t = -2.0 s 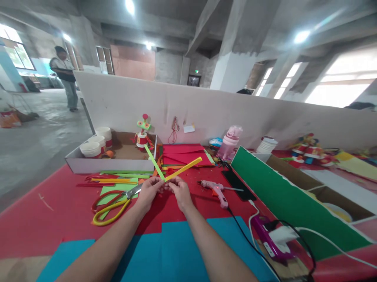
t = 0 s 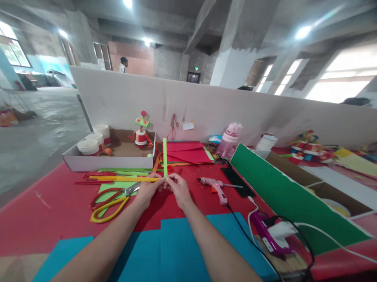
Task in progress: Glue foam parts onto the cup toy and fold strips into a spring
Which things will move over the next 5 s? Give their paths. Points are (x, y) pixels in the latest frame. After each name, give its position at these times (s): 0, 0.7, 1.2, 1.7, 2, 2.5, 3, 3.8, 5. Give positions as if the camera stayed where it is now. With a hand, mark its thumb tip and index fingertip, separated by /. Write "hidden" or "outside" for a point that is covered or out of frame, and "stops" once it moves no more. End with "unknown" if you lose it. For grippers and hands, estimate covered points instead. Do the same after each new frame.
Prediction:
right hand: (166, 177)/(167, 179) (167, 177)/(170, 178) (166, 178)/(168, 176) (165, 179)/(167, 177) (165, 179)/(167, 177) (166, 179)/(167, 177) (163, 179)/(165, 178) (165, 178)/(166, 179) (190, 167)/(184, 171)

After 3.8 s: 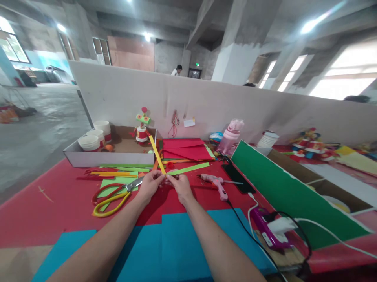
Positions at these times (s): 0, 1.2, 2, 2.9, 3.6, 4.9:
right hand: (166, 174)/(167, 175) (191, 163)/(185, 167) (167, 174)/(167, 173) (171, 171)/(172, 172) (167, 173)/(168, 175) (166, 175)/(166, 176)

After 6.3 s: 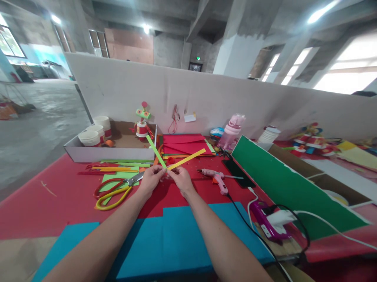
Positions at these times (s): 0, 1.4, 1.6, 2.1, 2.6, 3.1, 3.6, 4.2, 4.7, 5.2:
right hand: (167, 169)/(166, 170) (168, 169)/(167, 171) (167, 169)/(167, 171) (166, 171)/(167, 170) (166, 170)/(168, 171) (169, 168)/(169, 169) (183, 159)/(180, 162) (199, 156)/(190, 157) (169, 169)/(169, 168) (168, 169)/(168, 169)

